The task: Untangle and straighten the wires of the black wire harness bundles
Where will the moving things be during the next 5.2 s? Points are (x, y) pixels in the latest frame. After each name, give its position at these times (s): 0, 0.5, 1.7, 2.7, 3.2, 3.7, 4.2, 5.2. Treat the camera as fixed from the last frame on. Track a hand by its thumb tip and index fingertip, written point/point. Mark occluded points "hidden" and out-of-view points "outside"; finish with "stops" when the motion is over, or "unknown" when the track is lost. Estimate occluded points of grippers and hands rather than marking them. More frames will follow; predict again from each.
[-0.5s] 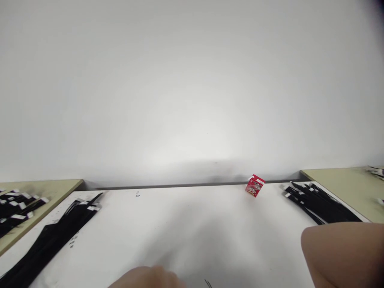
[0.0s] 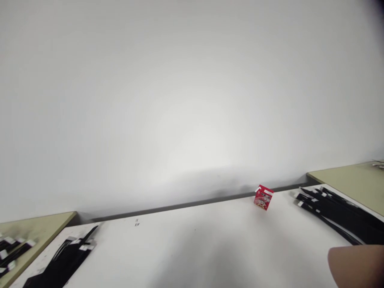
black wire harness with white connectors: hidden (184, 202) (169, 206) (199, 183) (205, 173) (200, 186) (188, 204) (197, 188)

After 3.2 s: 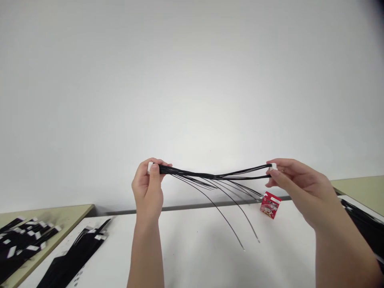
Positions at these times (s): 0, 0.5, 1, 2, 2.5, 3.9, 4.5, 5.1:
black wire harness with white connectors: (205, 176) (200, 188) (188, 204) (199, 189) (220, 210) (212, 204) (218, 204) (218, 203)
left hand: (157, 163)/(162, 164) (155, 166)/(159, 166) (172, 168)/(174, 166) (182, 170)/(188, 174) (218, 177)/(221, 188) (212, 173)/(211, 183) (218, 176)/(217, 187) (207, 167)/(206, 178)
right hand: (270, 169)/(267, 165) (254, 187)/(254, 190) (196, 248)/(190, 245) (253, 173)/(256, 177) (221, 182)/(222, 184) (211, 218)/(214, 215) (214, 214)/(226, 217) (214, 190)/(213, 191)

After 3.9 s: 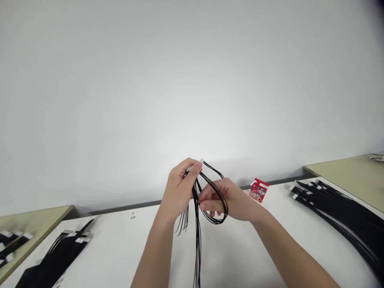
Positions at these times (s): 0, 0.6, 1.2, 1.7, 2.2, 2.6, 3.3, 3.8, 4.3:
black wire harness with white connectors: (202, 196) (208, 196) (208, 195) (199, 193) (195, 187) (213, 183) (216, 174) (208, 171) (208, 174)
left hand: (201, 163)/(201, 174) (208, 167)/(207, 178) (196, 158)/(195, 169) (200, 162)/(195, 178) (177, 153)/(177, 164) (190, 156)/(192, 167) (193, 156)/(200, 165) (186, 152)/(190, 162) (181, 152)/(190, 160)
right hand: (201, 211)/(204, 207) (204, 206)/(216, 208) (204, 182)/(204, 183) (219, 174)/(218, 176) (224, 197)/(221, 203) (220, 164)/(216, 174) (211, 176)/(212, 175) (212, 186)/(221, 199) (205, 179)/(203, 162)

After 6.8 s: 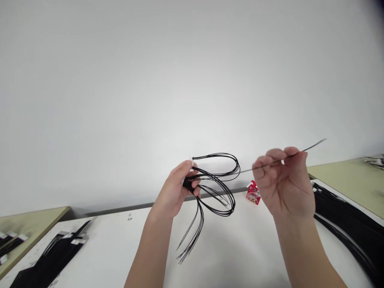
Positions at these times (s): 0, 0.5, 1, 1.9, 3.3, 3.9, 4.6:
black wire harness with white connectors: (210, 184) (212, 192) (213, 194) (213, 195) (212, 180) (214, 178) (216, 177)
left hand: (193, 161)/(197, 171) (198, 165)/(203, 177) (202, 165)/(205, 180) (203, 166)/(205, 181) (191, 160)/(197, 169) (189, 162)/(197, 168) (187, 163)/(196, 169)
right hand: (297, 150)/(273, 153) (227, 177)/(220, 177) (228, 176)/(223, 176) (228, 179)/(219, 176) (212, 188)/(208, 189) (211, 188)/(216, 198) (206, 192)/(207, 190)

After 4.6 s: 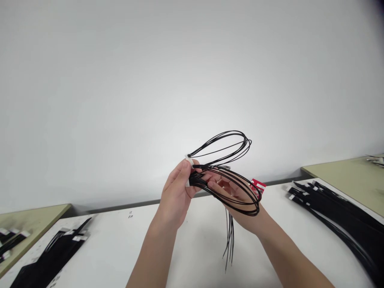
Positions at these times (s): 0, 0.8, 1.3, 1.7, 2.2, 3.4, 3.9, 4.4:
black wire harness with white connectors: (220, 174) (220, 175) (220, 176) (222, 177) (222, 179) (223, 183) (224, 188) (221, 194)
left hand: (189, 160)/(198, 166) (192, 158)/(199, 166) (194, 159)/(202, 168) (198, 159)/(204, 171) (201, 160)/(206, 173) (207, 165)/(212, 178) (213, 170)/(215, 187) (212, 169)/(216, 184)
right hand: (209, 190)/(210, 188) (217, 183)/(217, 189) (256, 162)/(253, 172) (303, 145)/(291, 149) (243, 179)/(245, 184) (242, 182)/(240, 187) (236, 178)/(229, 180) (232, 178)/(227, 181)

